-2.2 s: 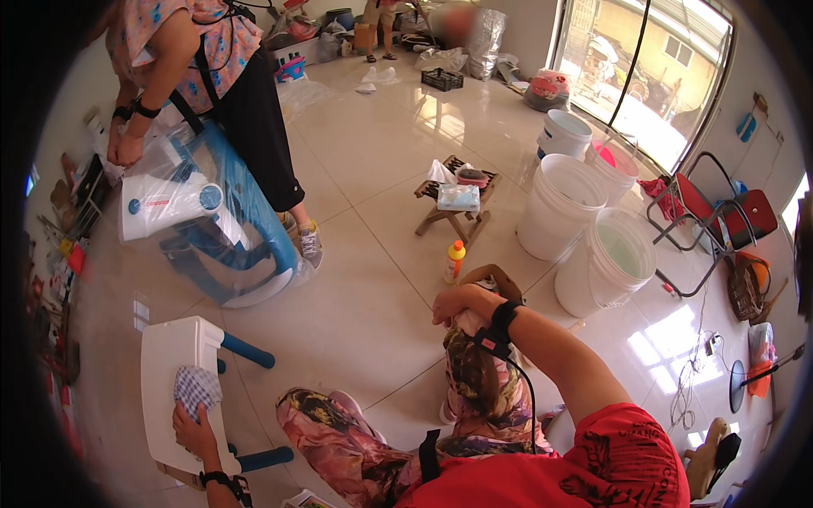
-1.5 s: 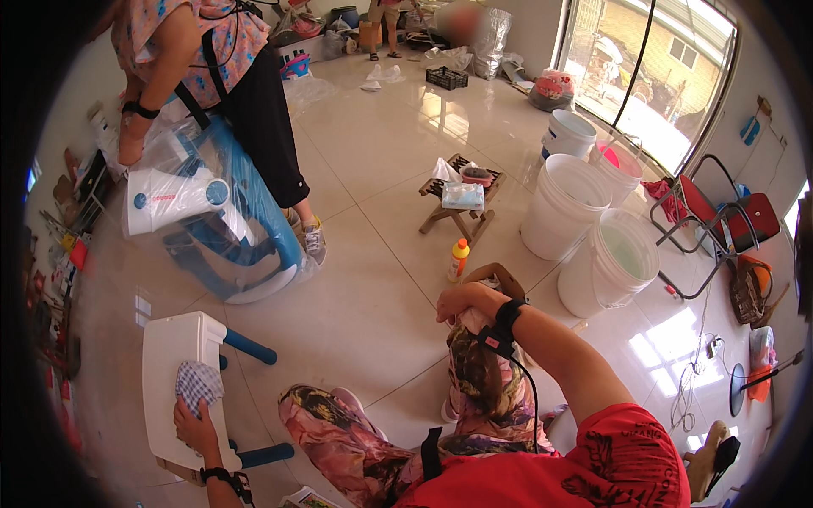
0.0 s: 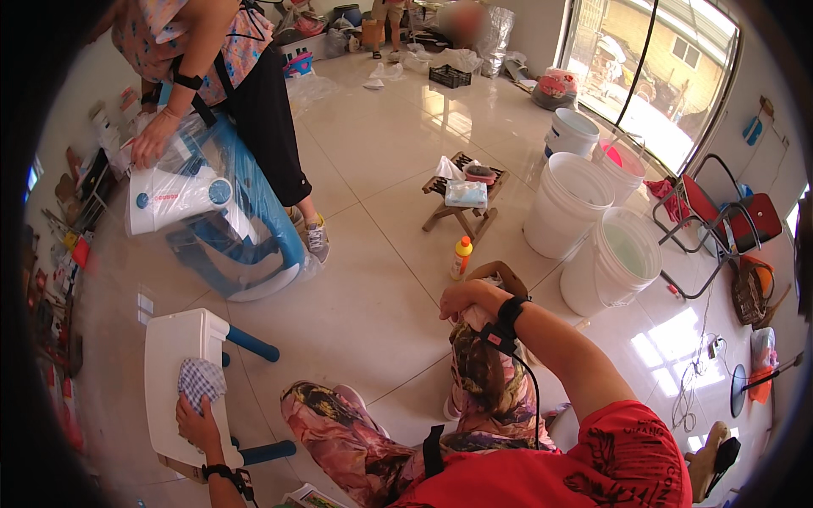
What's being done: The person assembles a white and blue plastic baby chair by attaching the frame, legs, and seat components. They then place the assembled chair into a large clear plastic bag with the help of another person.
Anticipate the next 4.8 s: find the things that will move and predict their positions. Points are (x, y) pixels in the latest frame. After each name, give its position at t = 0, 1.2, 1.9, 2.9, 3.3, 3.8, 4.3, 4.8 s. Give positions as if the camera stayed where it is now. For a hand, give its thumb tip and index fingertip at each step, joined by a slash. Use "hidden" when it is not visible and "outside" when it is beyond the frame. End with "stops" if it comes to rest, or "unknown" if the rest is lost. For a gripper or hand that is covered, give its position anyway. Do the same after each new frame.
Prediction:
blue and white checkered cloth: (201, 378) (195, 410) (202, 413) (186, 323) hidden hidden hidden hidden
left hand: (201, 399)/(181, 394) (209, 424)/(180, 406) (224, 427)/(193, 415) (274, 294)/(282, 311) (255, 258)/(263, 270) (293, 191)/(296, 203) (292, 155)/(294, 165) (267, 120)/(268, 127)
right hand: (438, 318)/(448, 317) (481, 341)/(480, 333) (470, 368)/(476, 367) (516, 309)/(525, 323) (488, 246)/(490, 258) (469, 188)/(470, 188) (405, 112)/(405, 116) (368, 107)/(368, 110)

